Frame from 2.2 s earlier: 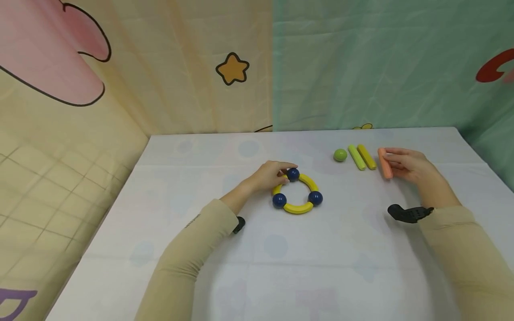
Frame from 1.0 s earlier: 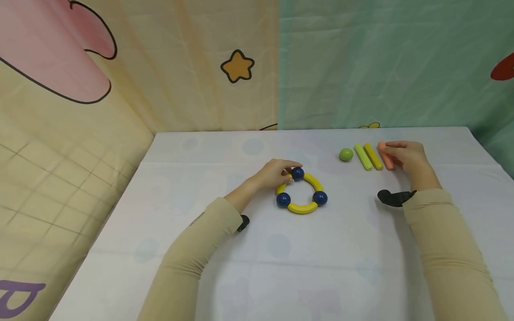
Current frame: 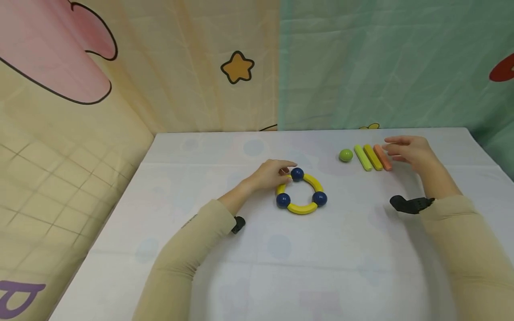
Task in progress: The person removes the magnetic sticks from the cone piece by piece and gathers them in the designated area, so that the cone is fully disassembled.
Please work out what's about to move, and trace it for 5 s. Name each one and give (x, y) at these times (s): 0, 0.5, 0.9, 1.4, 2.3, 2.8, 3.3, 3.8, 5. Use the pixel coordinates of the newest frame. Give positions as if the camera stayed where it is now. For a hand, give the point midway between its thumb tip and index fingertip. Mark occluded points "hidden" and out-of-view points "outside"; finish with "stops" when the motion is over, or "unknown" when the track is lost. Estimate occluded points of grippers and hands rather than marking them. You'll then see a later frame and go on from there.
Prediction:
yellow curved magnetic stick: (303, 210) (303, 210) (303, 210) (303, 210) (298, 210) (297, 210) (310, 217) (323, 216) (340, 198)
yellow curved magnetic stick: (283, 185) (283, 185) (283, 185) (283, 185) (283, 185) (283, 185) (281, 184) (281, 186) (276, 201)
dark blue magnetic ball: (320, 199) (320, 199) (320, 199) (320, 199) hidden hidden hidden (325, 189) (322, 189)
dark blue magnetic ball: (297, 174) (297, 174) (297, 174) (297, 174) (297, 174) (297, 174) (293, 177) (292, 179) (287, 194)
dark blue magnetic ball: (283, 201) (283, 201) (283, 201) (283, 200) (283, 201) (284, 202) (279, 204) (277, 206) (271, 223)
left hand: (293, 174) (283, 188) (282, 198) (284, 200) (286, 200) (286, 203) (281, 204) (279, 207) (273, 225)
right hand: (383, 142) (367, 150) (344, 169) (309, 200) (292, 211) (293, 213) (308, 219) (322, 217) (337, 204)

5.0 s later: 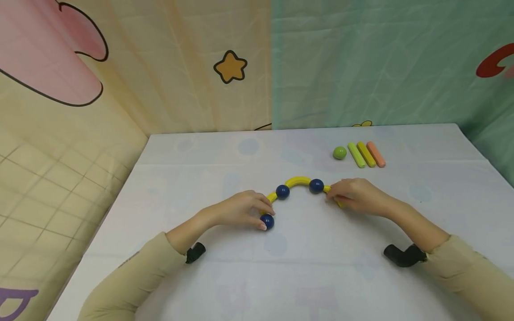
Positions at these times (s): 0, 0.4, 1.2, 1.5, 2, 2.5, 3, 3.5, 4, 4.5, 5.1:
yellow curved magnetic stick: (334, 195) (336, 196) (336, 196) (336, 197) (334, 198) (344, 201) (344, 199) (342, 191) (339, 183) (325, 165) (310, 155)
left hand: (269, 223) (290, 199) (322, 185) (321, 187) (320, 187) (318, 185) (317, 184) (300, 182) (295, 182) stops
right hand: (332, 200) (331, 192) (328, 191) (328, 191) (327, 193) (337, 195) (337, 193) (334, 186) (332, 178) (318, 160) (305, 150)

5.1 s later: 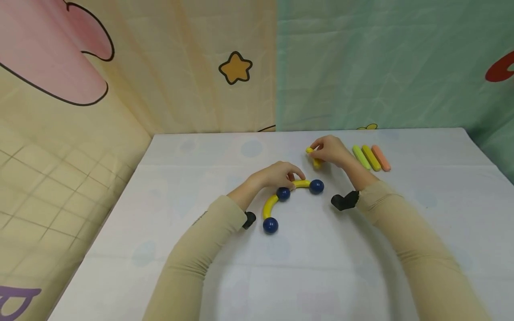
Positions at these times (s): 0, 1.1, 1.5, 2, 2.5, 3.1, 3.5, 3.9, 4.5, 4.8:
dark blue magnetic ball: (316, 186) (316, 186) (316, 186) (316, 186) (317, 187) (327, 189) (333, 189) (340, 186) (353, 173) (352, 170)
right hand: (309, 152) (304, 151) (310, 155) (316, 176) (311, 187) (321, 188) (328, 188) (334, 184) (347, 171) (348, 168)

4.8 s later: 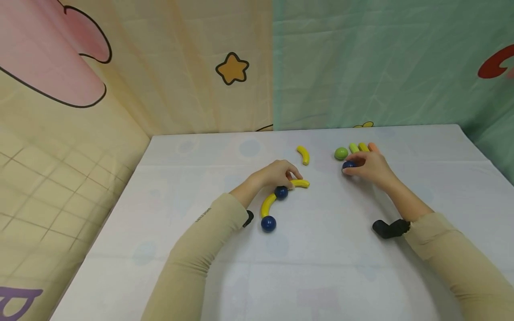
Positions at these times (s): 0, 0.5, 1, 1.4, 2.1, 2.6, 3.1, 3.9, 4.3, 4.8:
yellow curved magnetic stick: (299, 183) (299, 183) (299, 183) (299, 183) (299, 182) (301, 184) (299, 184) (297, 185) (299, 189) (302, 193)
left hand: (296, 184) (296, 184) (296, 184) (296, 185) (296, 184) (296, 183) (286, 189) (283, 194) stops
right hand: (345, 166) (345, 164) (344, 164) (344, 164) (344, 160) (334, 159) (311, 171) (296, 186) (299, 192) (304, 196)

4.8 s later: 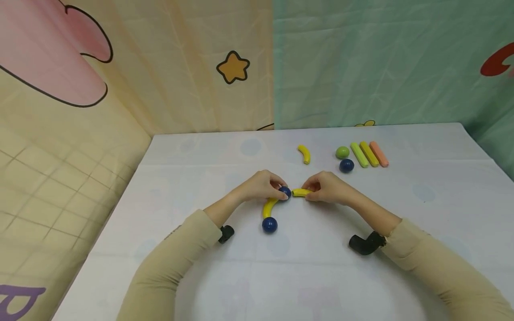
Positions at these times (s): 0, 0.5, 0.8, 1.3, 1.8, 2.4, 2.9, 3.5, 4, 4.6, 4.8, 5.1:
yellow curved magnetic stick: (303, 193) (309, 190) (307, 181) (294, 161) (289, 148) (288, 150) stops
left hand: (286, 194) (286, 195) (286, 195) (286, 195) (286, 194) (286, 195) (286, 195) (285, 195) (275, 201) stops
right hand: (305, 195) (311, 193) (308, 184) (294, 164) (289, 149) (290, 151) (290, 152) (292, 157) (288, 182) (279, 193) stops

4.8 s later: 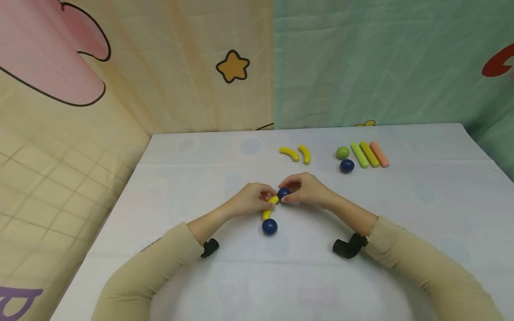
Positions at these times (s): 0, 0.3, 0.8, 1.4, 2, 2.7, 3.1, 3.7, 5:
dark blue magnetic ball: (284, 194) (285, 196) (286, 197) (287, 198) (308, 190) (326, 172) (330, 160) (328, 156) (325, 157)
right hand: (279, 195) (280, 196) (281, 198) (282, 199) (305, 190) (323, 171) (326, 158) stops

